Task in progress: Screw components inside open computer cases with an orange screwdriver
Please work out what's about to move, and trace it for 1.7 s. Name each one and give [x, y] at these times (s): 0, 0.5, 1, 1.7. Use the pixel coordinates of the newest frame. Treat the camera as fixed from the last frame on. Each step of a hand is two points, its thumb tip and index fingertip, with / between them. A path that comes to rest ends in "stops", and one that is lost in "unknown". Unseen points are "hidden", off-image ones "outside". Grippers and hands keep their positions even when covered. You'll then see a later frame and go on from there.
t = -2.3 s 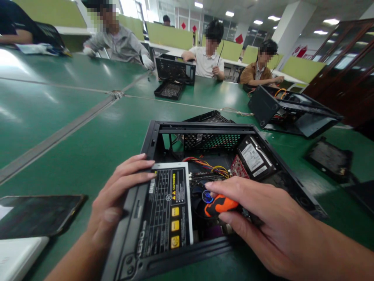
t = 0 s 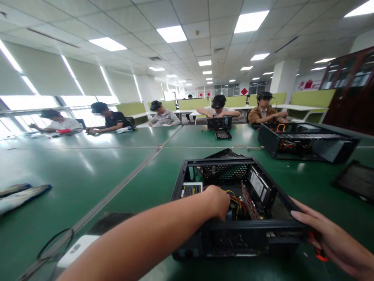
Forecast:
orange and black screwdriver: [318, 250] [209, 218] [136, 186] [251, 191]
open computer case with black-labelled power supply: [237, 205] [159, 187] [84, 173] [103, 172]
left hand: [223, 223]/[224, 207] [184, 178]/[174, 182] [113, 157]/[100, 156] [216, 194]/[216, 191]
right hand: [289, 211]/[281, 199] [196, 189]/[206, 178] [120, 171]/[125, 169] [247, 181]/[245, 184]

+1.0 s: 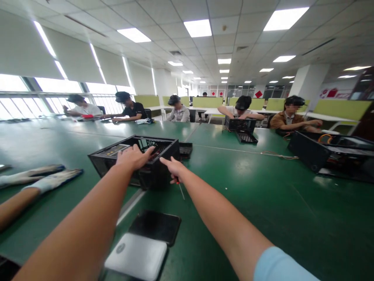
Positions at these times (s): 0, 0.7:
orange and black screwdriver: [178, 182] [329, 210]
open computer case with black-labelled power supply: [139, 162] [162, 164]
left hand: [156, 147]/[141, 145] [271, 205]/[267, 200]
right hand: [164, 163]/[166, 162] [325, 197]/[316, 200]

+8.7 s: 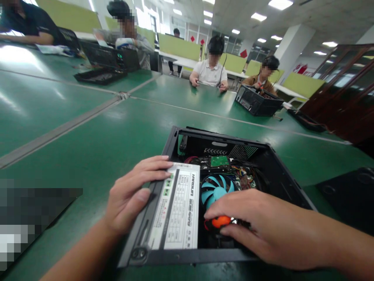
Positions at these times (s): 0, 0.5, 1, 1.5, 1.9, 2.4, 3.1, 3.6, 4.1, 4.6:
orange and black screwdriver: [221, 222] [214, 161] [211, 163] [335, 194] [285, 259] [121, 161] [208, 210] [239, 240] hidden hidden
open computer case with teal fan: [216, 199] [234, 203] [261, 224] [265, 231] [224, 229] outside hidden hidden hidden hidden
open computer case with orange cables: hidden outside outside outside outside outside outside outside outside [277, 202]
left hand: [148, 191]/[168, 179] [145, 186]/[167, 177] [157, 181]/[168, 172] [235, 222]/[230, 205] [204, 179]/[203, 170] [82, 120]/[79, 120] [173, 178]/[176, 162] [187, 198]/[194, 181] [258, 199]/[260, 179] [221, 137]/[223, 142]
right hand: [224, 231]/[210, 228] [217, 163]/[205, 160] [211, 163]/[205, 153] [309, 191]/[296, 172] [267, 210]/[260, 186] [101, 126]/[110, 129] [180, 182]/[177, 182] [238, 209]/[224, 204] unknown

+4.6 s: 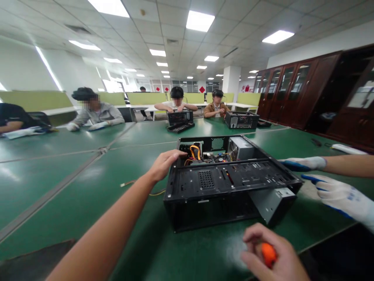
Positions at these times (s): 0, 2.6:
open computer case with orange cables: [231, 180] [206, 198]
left hand: [179, 152]/[186, 156] [199, 214]/[192, 188]

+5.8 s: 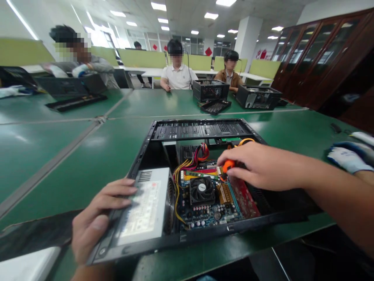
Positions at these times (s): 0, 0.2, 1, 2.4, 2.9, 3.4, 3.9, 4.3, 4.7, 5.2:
orange and black screwdriver: [227, 168] [201, 165] [185, 182] hidden [261, 200] [107, 167] [184, 197] [202, 180] [202, 184] [180, 187]
open computer case with orange cables: [202, 187] [194, 190] [182, 193] [233, 186] [182, 173] outside outside stops
left hand: [106, 216]/[127, 205] [109, 218]/[128, 207] [106, 223]/[128, 210] [212, 219]/[211, 181] [173, 167]/[178, 148] [7, 113]/outside [163, 162]/[165, 161] [190, 200]/[193, 193] [188, 199]/[190, 198] [189, 199]/[188, 202]
right hand: [229, 170]/[218, 169] [206, 169]/[196, 167] [185, 182]/[174, 180] unknown

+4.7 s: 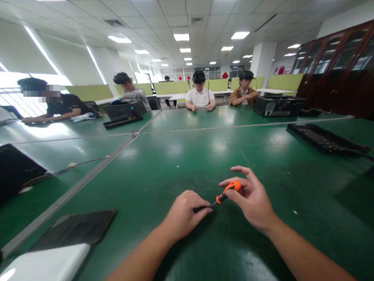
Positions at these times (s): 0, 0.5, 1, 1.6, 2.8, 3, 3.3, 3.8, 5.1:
orange and black screwdriver: [226, 194] [203, 195] [183, 195] [203, 192] [208, 189] [176, 187] [204, 197] [172, 191] [182, 188]
left hand: [211, 211]/[213, 210] [213, 210]/[211, 214] [206, 203]/[208, 203] [212, 208]/[214, 210] [214, 208]/[217, 211] [203, 197]/[208, 198] [214, 210]/[218, 213] [205, 196]/[210, 196] [212, 203]/[214, 204]
right hand: [225, 191]/[230, 175] [217, 213]/[218, 184] [217, 223]/[219, 183] [245, 197]/[236, 173] [244, 198]/[237, 172] [244, 198]/[238, 172] [242, 198]/[237, 172] [239, 197]/[236, 172] [223, 214]/[230, 177]

